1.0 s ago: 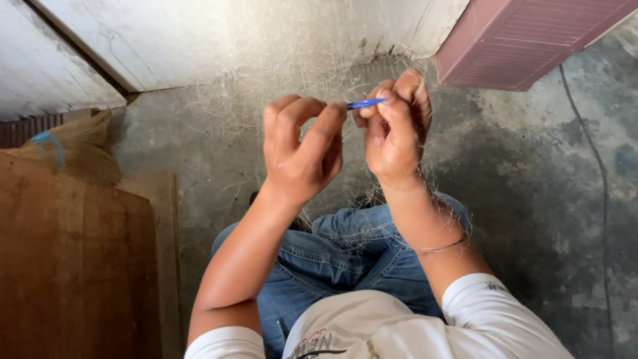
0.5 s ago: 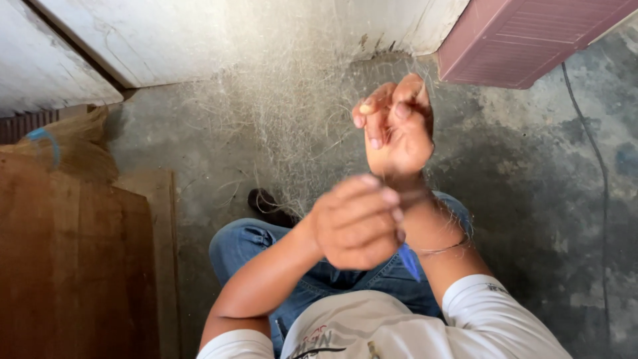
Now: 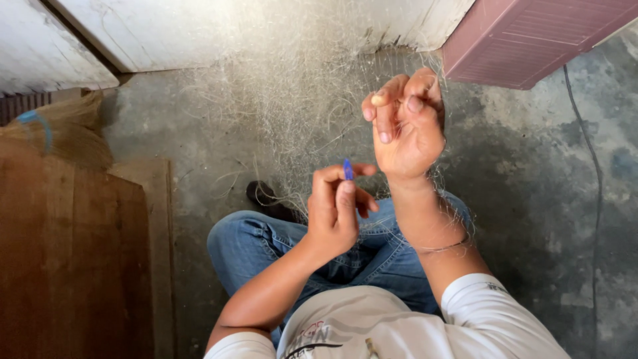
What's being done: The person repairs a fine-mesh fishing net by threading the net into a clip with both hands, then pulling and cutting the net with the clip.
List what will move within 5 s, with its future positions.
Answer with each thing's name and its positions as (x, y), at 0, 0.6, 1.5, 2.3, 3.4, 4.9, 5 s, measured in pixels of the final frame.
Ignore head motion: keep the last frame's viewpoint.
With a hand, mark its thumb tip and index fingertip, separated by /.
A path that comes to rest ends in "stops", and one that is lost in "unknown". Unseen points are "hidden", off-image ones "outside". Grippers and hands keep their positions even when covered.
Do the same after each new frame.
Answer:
blue plastic netting needle: (348, 172) (352, 231) hidden (398, 291) stops
metal nail clipper: hidden hidden hidden hidden (293, 315) (377, 88) (377, 88)
translucent fine-mesh fishing net: (309, 100) (315, 102) (317, 102) (293, 114) (355, 93) (347, 69) (347, 64)
left hand: (343, 182)/(350, 178) (354, 221)/(371, 213) (385, 342)/(396, 331) (289, 308)/(290, 294) (290, 316)/(293, 303) (364, 112)/(353, 70) (363, 111)/(355, 72)
right hand: (411, 100)/(418, 104) (368, 101)/(409, 109) (462, 104)/(442, 104) (515, 90)/(441, 93) (463, 95)/(436, 83) (423, 98)/(415, 85) (423, 97)/(415, 86)

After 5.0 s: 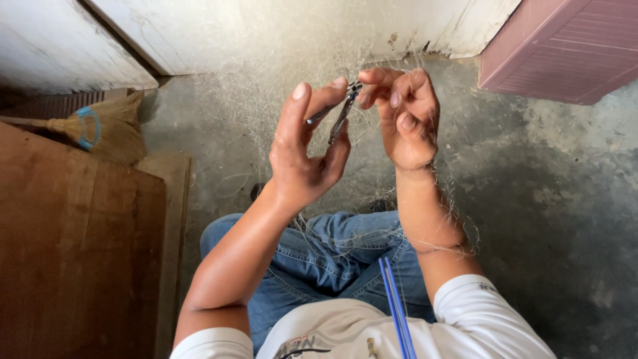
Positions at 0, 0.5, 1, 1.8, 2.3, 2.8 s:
metal nail clipper: (340, 108) (343, 106) (276, 108) (189, 188) (157, 168) (150, 185)
translucent fine-mesh fishing net: (319, 80) (321, 77) (335, 101) (285, 152) (279, 184) (282, 205)
left hand: (335, 129)/(303, 92) (338, 119)/(315, 88) (287, 112)/(256, 69) (191, 155)/(193, 157) (180, 157)/(179, 164) (174, 163)/(177, 162)
right hand: (399, 117)/(397, 104) (403, 117)/(399, 104) (453, 105)/(424, 97) (455, 123)/(429, 107) (487, 148)/(477, 135) (504, 145)/(470, 139)

